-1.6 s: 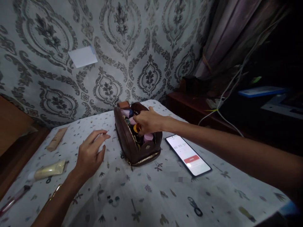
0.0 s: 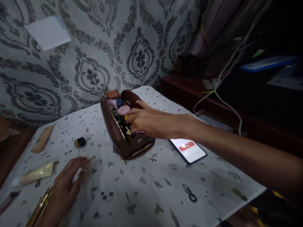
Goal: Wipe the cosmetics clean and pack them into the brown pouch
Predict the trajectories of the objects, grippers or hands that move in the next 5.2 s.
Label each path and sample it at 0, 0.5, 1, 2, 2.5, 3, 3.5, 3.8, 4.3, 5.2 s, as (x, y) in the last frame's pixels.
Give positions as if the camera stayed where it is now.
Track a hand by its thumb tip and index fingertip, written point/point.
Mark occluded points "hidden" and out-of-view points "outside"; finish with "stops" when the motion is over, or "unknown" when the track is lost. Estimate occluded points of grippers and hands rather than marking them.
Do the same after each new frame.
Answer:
small black cosmetic jar: (80, 143) (80, 143) (78, 145) (109, 175) (116, 186) (107, 188) (109, 181) (110, 181) (116, 178) (112, 172)
small white wipe: hidden hidden (68, 153) (88, 199) (103, 196) (95, 187) (97, 192) (95, 186) (100, 188) (95, 189)
left hand: (81, 171)/(87, 163) (56, 150)/(59, 143) (71, 153)/(74, 142) (95, 200)/(96, 180) (104, 195)/(107, 189) (98, 179)/(102, 176) (96, 179)/(103, 179) (97, 183)/(101, 180) (105, 194)/(110, 190) (100, 194)/(101, 176)

